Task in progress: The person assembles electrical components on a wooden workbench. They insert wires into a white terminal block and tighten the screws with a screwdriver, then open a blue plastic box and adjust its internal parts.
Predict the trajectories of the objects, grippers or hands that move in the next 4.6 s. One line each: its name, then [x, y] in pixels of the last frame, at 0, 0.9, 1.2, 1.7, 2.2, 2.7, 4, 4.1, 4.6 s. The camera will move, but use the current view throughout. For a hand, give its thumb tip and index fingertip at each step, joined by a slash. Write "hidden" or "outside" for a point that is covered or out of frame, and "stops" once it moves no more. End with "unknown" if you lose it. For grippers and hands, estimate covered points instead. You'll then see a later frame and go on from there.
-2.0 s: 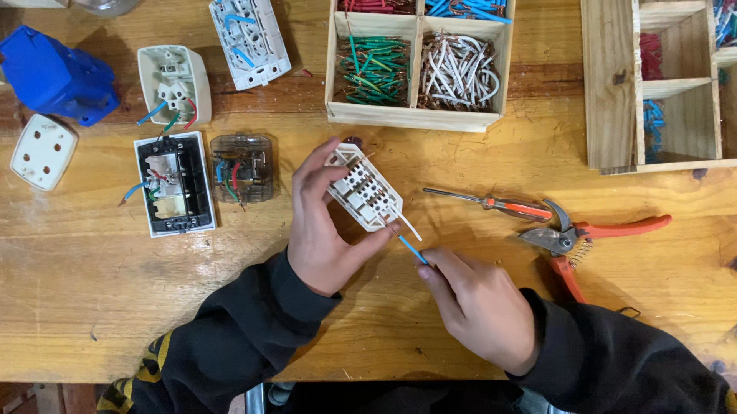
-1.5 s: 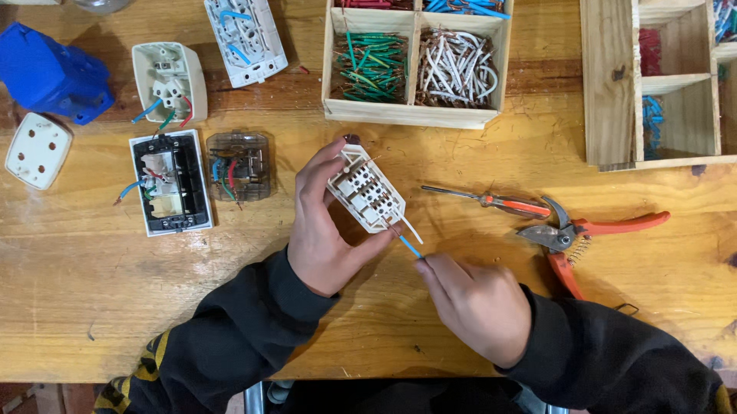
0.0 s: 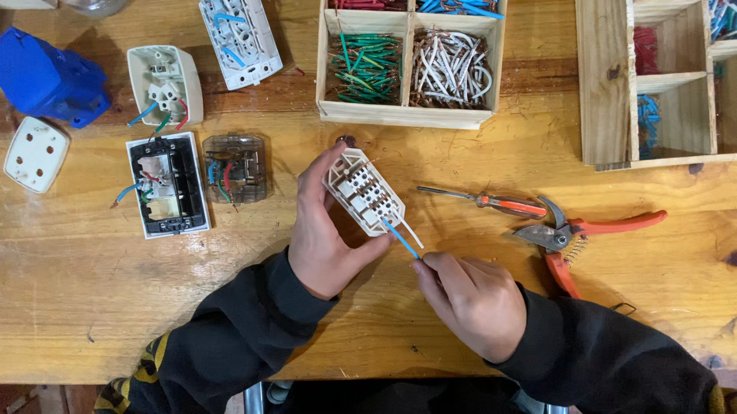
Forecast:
white terminal block: [364, 192] [376, 203] [384, 208] [387, 207] [391, 213] [392, 224] stops
short blue wire: [401, 239] [415, 229] [425, 237] [418, 239] [423, 257] [415, 276] stops
orange-handled screwdriver: [488, 201] [488, 201] [488, 201] [488, 201] [491, 200] [528, 187] [416, 206] [418, 206] [424, 196]
left hand: [392, 233]/[340, 152] [360, 210]/[355, 182] [363, 212]/[353, 202] [367, 207]/[361, 208] [371, 208]/[365, 211] [378, 214]/[378, 212] [376, 211]/[377, 195] stops
right hand: [420, 269]/[426, 266] [436, 245]/[453, 256] [414, 235]/[430, 213] [409, 233]/[420, 224] [505, 218]/[517, 202] [539, 219]/[554, 160] [432, 228]/[425, 193] [432, 227]/[425, 193] [440, 212]/[430, 178]

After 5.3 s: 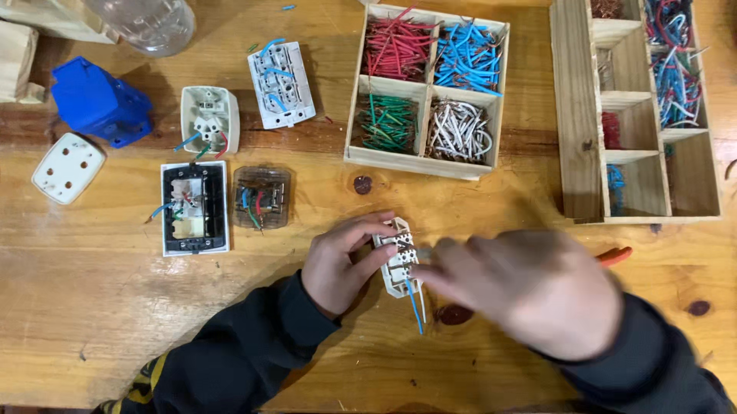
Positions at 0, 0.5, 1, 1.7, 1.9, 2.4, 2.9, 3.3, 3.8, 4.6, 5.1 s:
orange-handled screwdriver: hidden hidden [453, 229] hidden hidden hidden hidden hidden hidden hidden [436, 259]
left hand: [395, 249]/[397, 233] [396, 250]/[392, 235] [394, 248]/[390, 231] [410, 286]/[387, 209] [417, 294]/[395, 220] [409, 283]/[399, 223] stops
right hand: [419, 283]/[434, 243] [468, 259]/[434, 247] [454, 252]/[457, 203] [469, 266]/[438, 251] [422, 257]/[470, 245] [443, 260]/[452, 245] [428, 262]/[436, 247] [431, 254]/[434, 244] [425, 260]/[433, 248] [407, 275]/[488, 276] [470, 275]/[444, 260]

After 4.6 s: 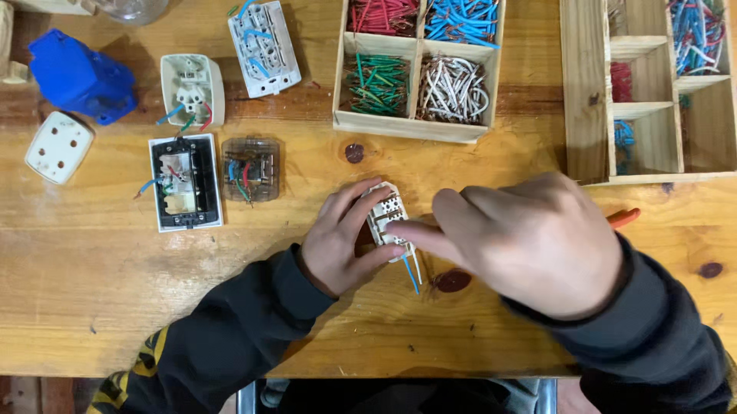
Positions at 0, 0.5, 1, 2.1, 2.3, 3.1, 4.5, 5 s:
orange-handled screwdriver: hidden [418, 220] hidden [436, 236] [437, 236] [418, 232] [402, 240] [406, 234]
right hand: [393, 240]/[475, 237] [454, 236]/[427, 222] [424, 242]/[419, 206] [430, 209]/[488, 235] [429, 207]/[491, 235] [413, 243]/[438, 185] [453, 268]/[412, 250] [441, 260]/[413, 229]

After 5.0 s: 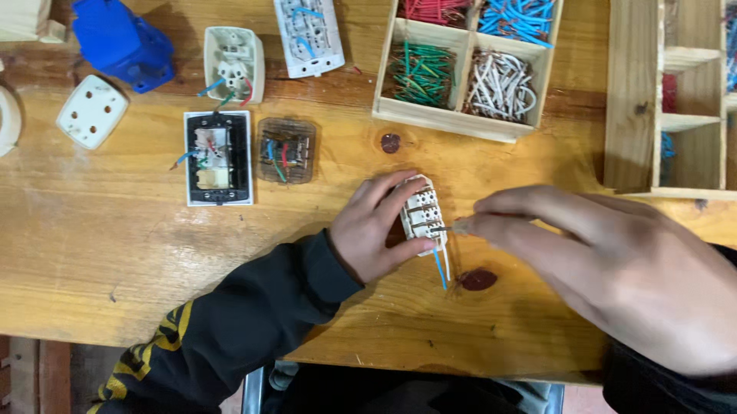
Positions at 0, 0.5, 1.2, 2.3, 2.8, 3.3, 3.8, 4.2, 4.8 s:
white terminal block: [423, 214] [419, 213] [421, 216] [105, 224] [117, 202] [110, 201] stops
short blue wire: [441, 269] [438, 268] [437, 270] [116, 281] [110, 255] stops
orange-handled screwdriver: [461, 227] [476, 216] [478, 246] [122, 209] [169, 228] [452, 183] [478, 283] [470, 270] [461, 257]
blue plastic box with hinged lid: [122, 44] [122, 44] [122, 44] [122, 44] [122, 44] [134, 40] [335, 211] [432, 220] [431, 217]
left hand: [432, 245]/[422, 179] [429, 245]/[419, 178] [428, 249]/[423, 181] [119, 252]/[67, 183] [108, 220]/[92, 160] [168, 85]/outside [343, 261]/[330, 134] [425, 256]/[407, 145] [429, 262]/[418, 144]
right hand: [495, 255]/[471, 222] [457, 247]/[528, 198] [434, 258]/[543, 269] [109, 235]/[120, 219] [168, 236]/[161, 229] [431, 210]/[418, 197] [428, 293]/[462, 173] [439, 274]/[443, 203] [431, 258]/[443, 200]

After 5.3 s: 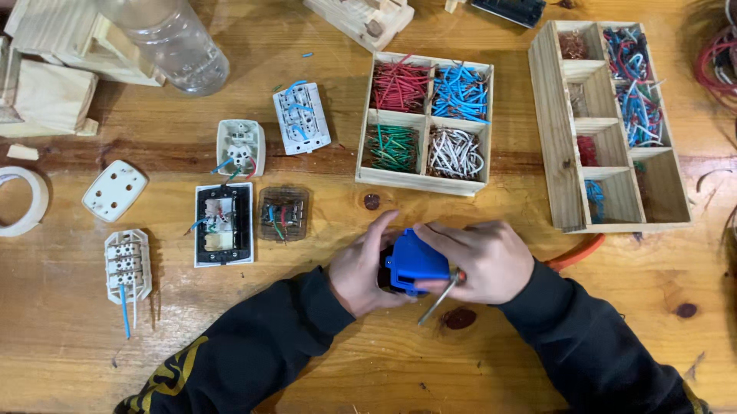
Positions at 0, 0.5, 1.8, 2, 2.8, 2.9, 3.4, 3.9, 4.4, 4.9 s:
orange-handled screwdriver: [449, 287] [500, 221] [453, 249] [456, 245] [447, 252] [446, 253] [423, 250] [429, 248] [435, 245] [442, 243]
blue plastic box with hinged lid: [417, 262] [401, 253] stops
left hand: [418, 295]/[397, 206] [408, 293]/[379, 202] [407, 295]/[379, 216] [407, 292]/[378, 215] stops
right hand: [413, 287]/[413, 227] [500, 239]/[502, 214] [426, 260]/[443, 242] [437, 251]/[471, 234] [425, 299]/[396, 246] [413, 276]/[448, 223] [439, 244]/[447, 253] [435, 251]/[463, 256] [442, 252]/[424, 255] [447, 259]/[432, 267]

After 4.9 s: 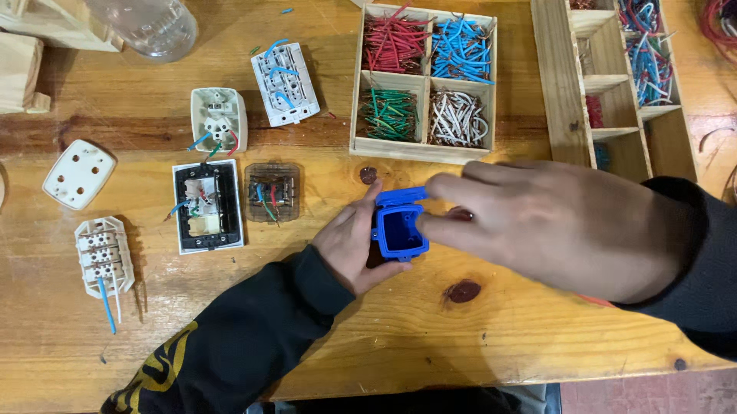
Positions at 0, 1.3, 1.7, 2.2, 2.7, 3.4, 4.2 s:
orange-handled screwdriver: [458, 215] [443, 223] [444, 224] hidden hidden [440, 224] hidden
left hand: [409, 268]/[376, 183] [409, 269]/[379, 187] [406, 269]/[378, 186] [407, 266]/[379, 184] [406, 268]/[380, 189] [406, 267]/[380, 188] [413, 252]/[394, 191]
right hand: [465, 232]/[448, 241] [453, 251]/[463, 222] [441, 234]/[493, 216] [462, 258]/[460, 227] [474, 216]/[465, 227] [456, 261]/[458, 222] [485, 223]/[462, 226]

